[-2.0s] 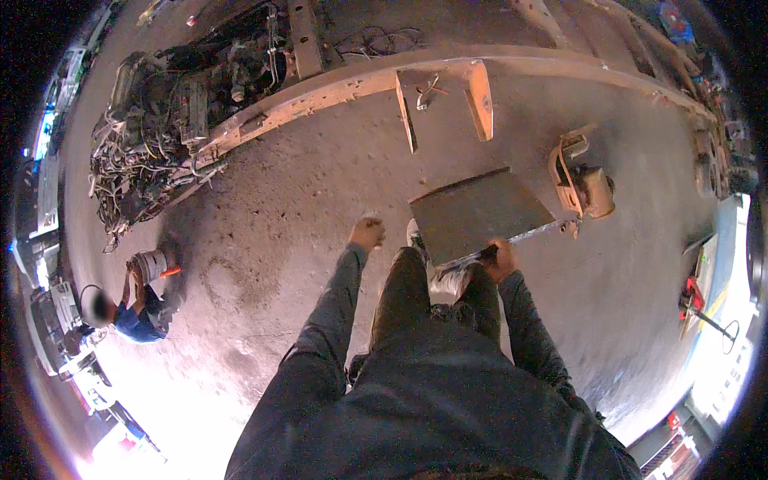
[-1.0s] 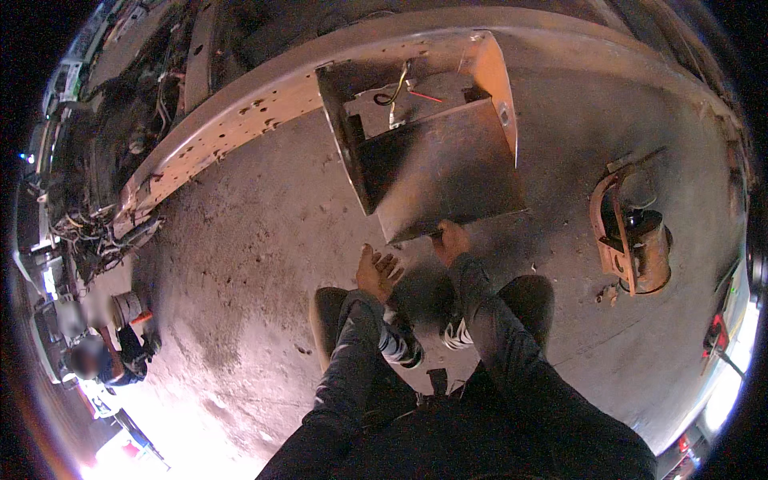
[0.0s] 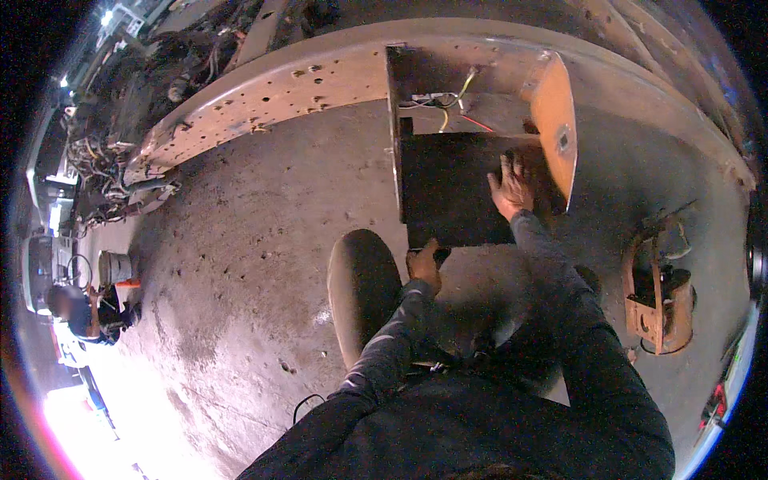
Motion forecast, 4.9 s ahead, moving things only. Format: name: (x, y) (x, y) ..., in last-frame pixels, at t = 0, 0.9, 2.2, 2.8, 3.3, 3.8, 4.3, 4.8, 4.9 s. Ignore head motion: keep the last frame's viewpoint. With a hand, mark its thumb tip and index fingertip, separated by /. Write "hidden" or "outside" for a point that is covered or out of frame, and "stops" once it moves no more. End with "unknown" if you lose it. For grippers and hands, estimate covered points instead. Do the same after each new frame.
dark rusty rectangular steel plate: (473, 190) (470, 183) (471, 167) (471, 168) (474, 166) (473, 169) (474, 169) (477, 161) (476, 160)
left hand: (433, 241)/(427, 242) (431, 240)/(430, 227) (437, 220)/(443, 216) (437, 214)/(442, 207) (433, 214)/(434, 206) (433, 217)/(433, 210) (434, 215)/(437, 208) (379, 225)/(384, 225) (364, 205)/(371, 208)
right hand: (492, 176)/(506, 156) (482, 161)/(493, 143) (546, 221)/(559, 224) (521, 189)/(515, 201) (521, 216)/(512, 213) (597, 193)/(596, 189) (554, 183)/(554, 178) stops

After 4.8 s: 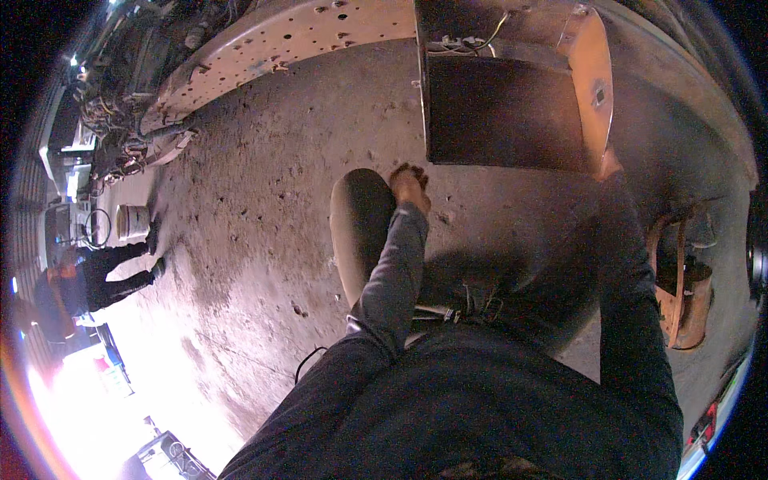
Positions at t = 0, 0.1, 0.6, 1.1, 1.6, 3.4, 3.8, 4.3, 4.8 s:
left hand: (403, 165)/(408, 165) (388, 144)/(395, 147) (429, 126)/(443, 125) (424, 127)/(439, 124) (419, 127)/(439, 122) (412, 111)/(434, 117) (425, 99)/(440, 112) (426, 101)/(441, 108) (426, 103)/(443, 106)
right hand: (585, 141)/(582, 137) (586, 141)/(583, 137) (584, 140)/(582, 136) (583, 136)/(579, 133) (580, 135)/(577, 131) (592, 148)/(594, 148) (609, 157)/(610, 160) (469, 146)/(482, 140) (469, 166)/(478, 150)

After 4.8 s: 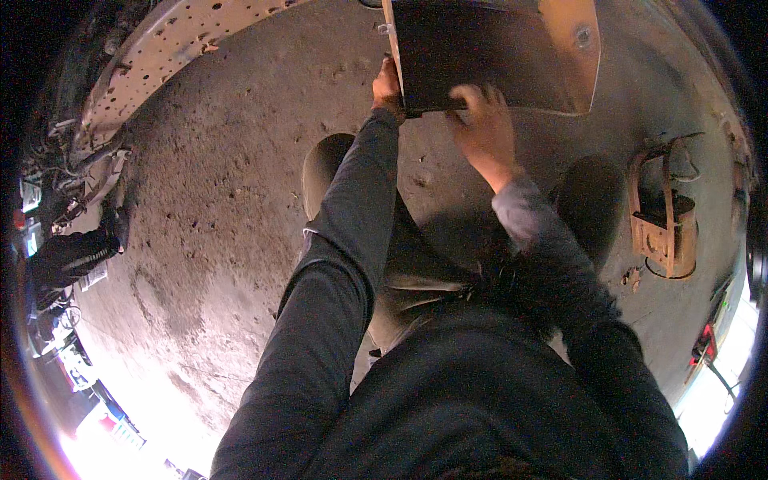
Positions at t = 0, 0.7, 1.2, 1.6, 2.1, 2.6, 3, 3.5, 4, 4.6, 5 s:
right hand: (450, 118)/(458, 100) (419, 118)/(420, 103) (616, 76)/(614, 78) (561, 118)/(565, 113) (566, 120)/(571, 114) (566, 121)/(569, 112) (569, 124)/(571, 122) (557, 114)/(560, 103) (555, 115)/(560, 109) (556, 119)/(560, 110) (460, 71)/(462, 45)

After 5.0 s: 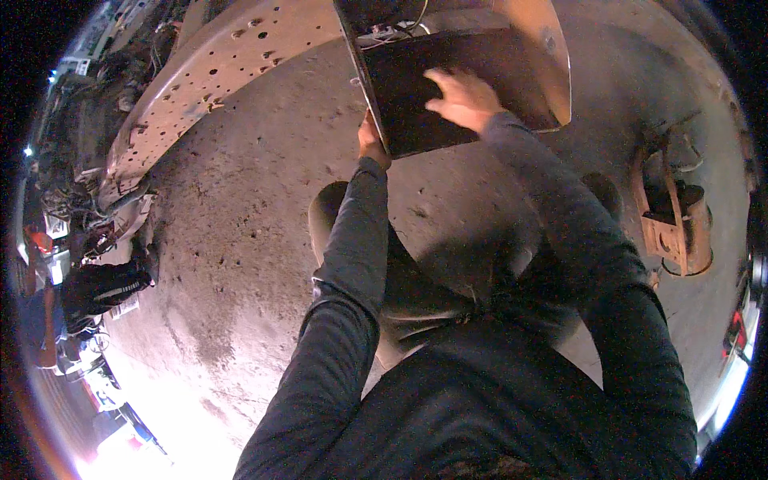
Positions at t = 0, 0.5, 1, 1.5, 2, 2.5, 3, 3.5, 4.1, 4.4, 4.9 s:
left hand: (368, 107)/(387, 102) (368, 112)/(388, 110) (371, 109)/(389, 104) (363, 115)/(378, 107) (359, 114)/(376, 104) (369, 111)/(380, 115) (356, 119)/(373, 114) (365, 112)/(383, 107) (369, 108)/(388, 104) stops
right hand: (437, 105)/(436, 78) (410, 109)/(408, 95) (441, 107)/(439, 89) (547, 124)/(545, 101) (530, 132)/(536, 92) (543, 122)/(549, 91) (551, 110)/(565, 98) (541, 114)/(559, 116) (560, 99)/(562, 102) (433, 178)/(436, 179) (412, 156)/(403, 160)

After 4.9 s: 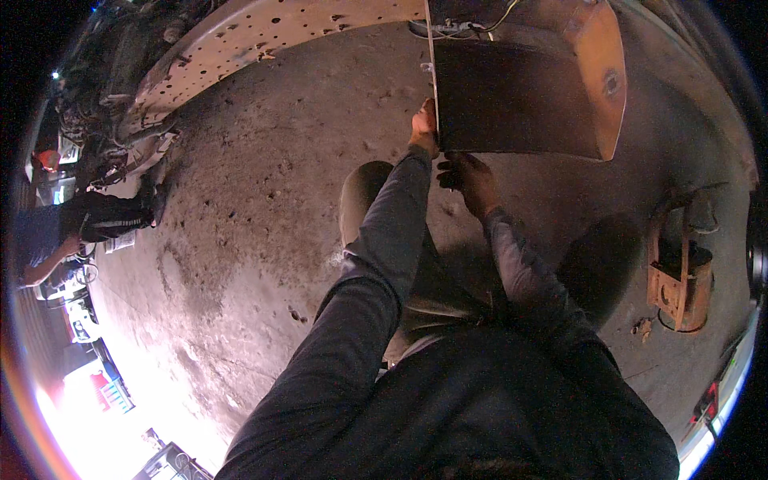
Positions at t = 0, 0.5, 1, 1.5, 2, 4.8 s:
right hand: (459, 153)/(447, 155) (620, 142)/(618, 142) (591, 136)/(586, 126) (582, 140)/(587, 121) (594, 121)/(583, 113) (575, 111)/(567, 106)

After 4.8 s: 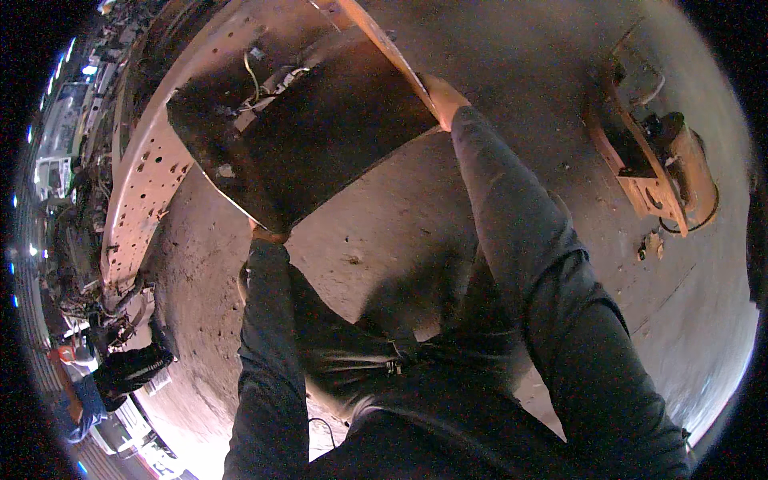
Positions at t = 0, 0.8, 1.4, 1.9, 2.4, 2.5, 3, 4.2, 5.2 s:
dark rusty rectangular steel plate: (336, 134) (340, 127) (341, 124) (342, 124) (342, 125) (343, 125) (339, 127) (347, 122) (351, 124)
right hand: (411, 84)/(404, 84) (432, 98)/(430, 85) (454, 116)/(446, 74) (449, 102)/(445, 76) (453, 110)/(448, 78) (454, 112)/(448, 78) (448, 117)/(439, 81) (460, 105)/(455, 87) (494, 92)/(497, 99)

